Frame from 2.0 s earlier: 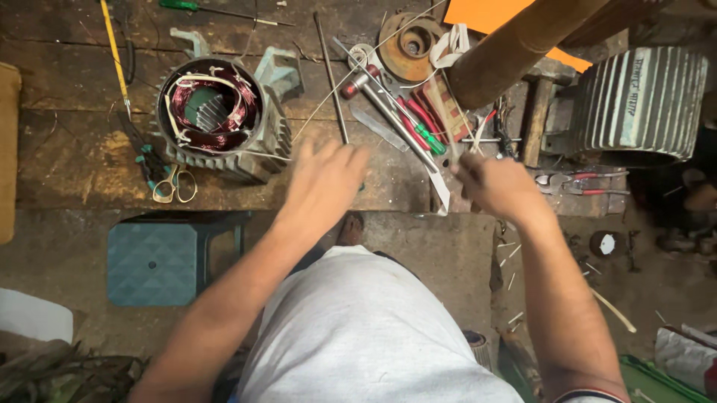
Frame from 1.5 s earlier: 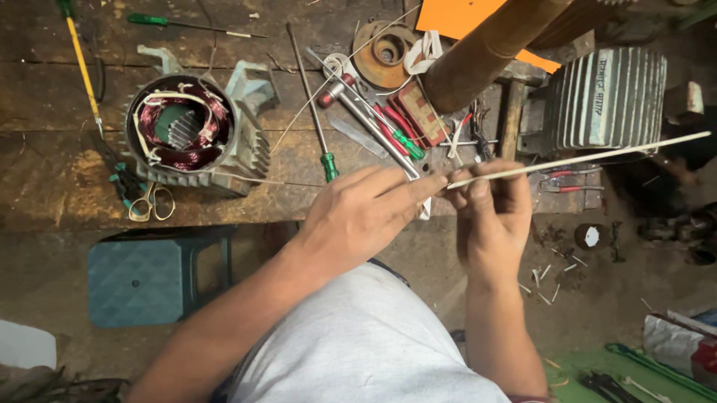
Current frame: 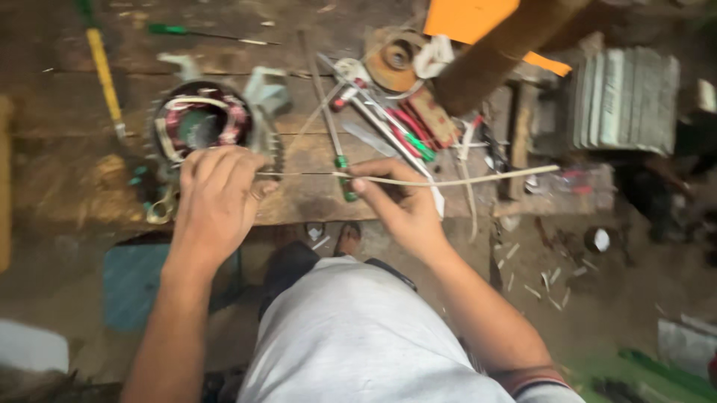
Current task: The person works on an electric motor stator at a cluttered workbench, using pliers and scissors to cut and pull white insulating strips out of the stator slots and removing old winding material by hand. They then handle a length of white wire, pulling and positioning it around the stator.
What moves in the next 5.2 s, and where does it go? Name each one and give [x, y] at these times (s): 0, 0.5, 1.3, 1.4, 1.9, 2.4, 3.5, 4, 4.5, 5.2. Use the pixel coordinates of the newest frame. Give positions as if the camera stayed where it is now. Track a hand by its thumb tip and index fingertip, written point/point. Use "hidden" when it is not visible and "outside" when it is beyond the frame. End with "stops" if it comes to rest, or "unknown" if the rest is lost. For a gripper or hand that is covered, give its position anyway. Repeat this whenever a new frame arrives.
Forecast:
white insulating sleeve piece: [448, 182] [378, 159] [225, 255] [207, 229] [85, 167] [84, 182] stops
long white insulating sleeve: [468, 190] [468, 190] [468, 190] [468, 190] [468, 190] [465, 182] [409, 133] [370, 151] [402, 178] [411, 215]
left hand: [271, 188]/[266, 165] [245, 187]/[256, 166] [227, 244]/[230, 226] [213, 221]/[212, 201] [120, 176]/[118, 183] [226, 226]/[228, 228] [248, 154]/[242, 129] [222, 104]/[243, 90] [244, 118]/[257, 114] [302, 180]/[319, 158]
right hand: [355, 187]/[350, 175] [283, 174]/[293, 191] [430, 294]/[443, 297] [394, 303]/[402, 297] [392, 249]/[403, 228] [466, 187]/[482, 173] [327, 155]/[319, 139] [282, 116]/[280, 103] [334, 145]/[333, 130] [335, 178]/[343, 172]

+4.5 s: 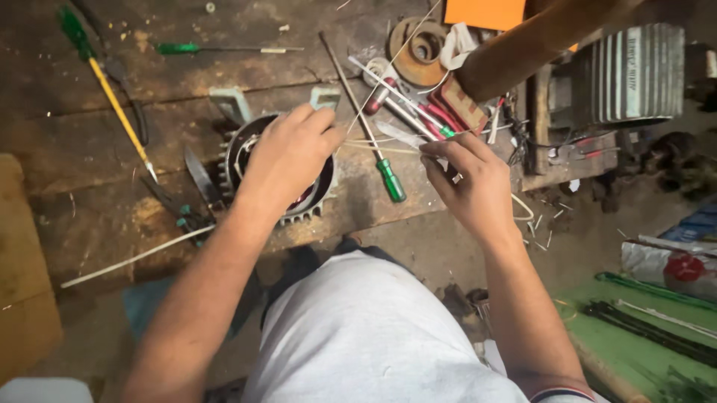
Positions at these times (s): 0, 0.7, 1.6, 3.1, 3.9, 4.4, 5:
long white insulating sleeve: [493, 185] [500, 217] [500, 107] [501, 119] [501, 122] [511, 123] [511, 123]
white insulating sleeve piece: hidden hidden hidden [347, 203] [349, 212] [361, 202] outside
flat steel blade: [398, 134] [398, 134] [398, 134] [402, 180] [398, 185] [412, 161] hidden
left hand: [326, 146]/[335, 139] [397, 201]/[415, 178] [424, 179]/[417, 173] [385, 161]/[380, 158] [387, 160]/[381, 159] [421, 199]/[418, 192] [523, 152]/[525, 125]
right hand: [425, 163]/[426, 150] [422, 192]/[429, 185] unknown

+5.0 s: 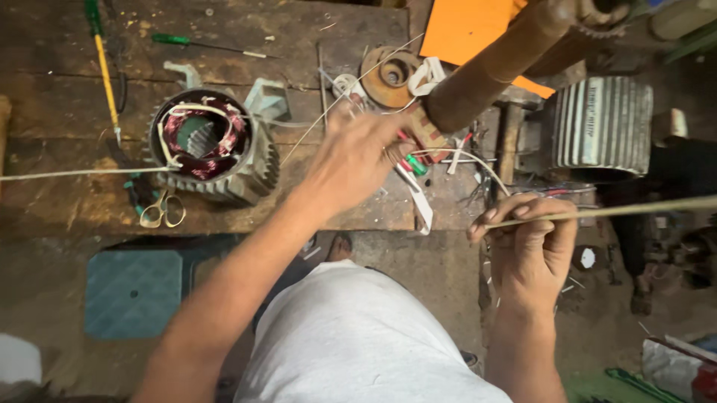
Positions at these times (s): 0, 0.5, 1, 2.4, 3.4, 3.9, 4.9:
white insulating sleeve piece: [605, 212] [654, 259] [640, 286] [373, 129] [239, 96] [254, 74] [254, 74]
left hand: [413, 153]/[413, 124] [451, 222]/[431, 215] [446, 226]/[427, 221] [263, 134]/[281, 117] [275, 131]/[287, 115] [253, 160]/[256, 151] [222, 171]/[223, 152]
right hand: [536, 222]/[522, 218] [561, 257]/[565, 247] [524, 266]/[536, 258] [305, 133]/[307, 137] [517, 288]/[462, 271] [316, 167]/[292, 151] [302, 148]/[288, 133]

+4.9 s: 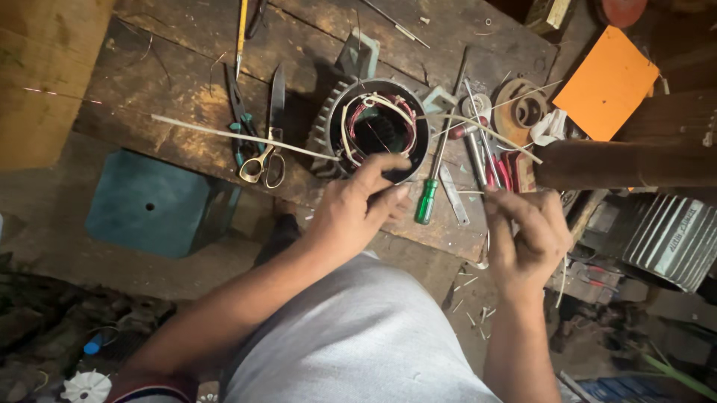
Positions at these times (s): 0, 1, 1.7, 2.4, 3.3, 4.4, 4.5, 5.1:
white insulating sleeve piece: [487, 130] [441, 101] [470, 69] [445, 133] [422, 169] [412, 167] [415, 169] [422, 176]
left hand: [401, 193]/[404, 171] [357, 198]/[358, 191] [465, 127]/[475, 73] [463, 119]/[454, 107] [417, 140]/[418, 126] [408, 124]/[407, 104] [411, 124]/[414, 103] [181, 131]/[155, 102]
right hand: [488, 202]/[493, 190] [468, 177]/[450, 168] [427, 171]/[416, 156] [421, 162]/[421, 160] [517, 228]/[506, 233] [514, 249]/[501, 255] [502, 248]/[491, 252] [522, 250]/[533, 239]

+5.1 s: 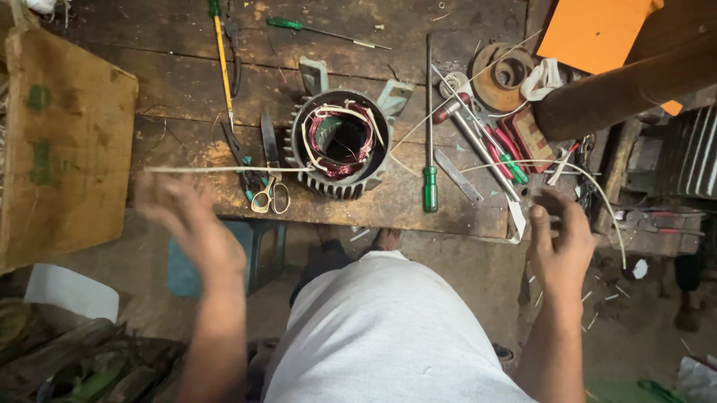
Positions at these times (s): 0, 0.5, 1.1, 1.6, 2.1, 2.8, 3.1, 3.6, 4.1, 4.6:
white insulating sleeve piece: [227, 169] [269, 188] [264, 211] [254, 194] [252, 175] [276, 182] [270, 190] [352, 167] stops
left hand: [168, 178]/[153, 164] [409, 218]/[398, 208] [376, 220]/[360, 234] [369, 197]/[355, 208] [382, 170]/[370, 166] [359, 177]/[365, 156] [363, 177]/[359, 166] [326, 183]/[345, 168] [335, 179]/[336, 158] [341, 172]/[333, 156]
right hand: [531, 207]/[541, 194] [467, 215]/[485, 191] [421, 189]/[426, 176] [429, 175]/[429, 168] [402, 143]/[397, 141] [426, 139]/[426, 143] [498, 158]/[491, 159] [543, 184]/[533, 189] [537, 204]/[524, 202] [482, 235]/[474, 234]

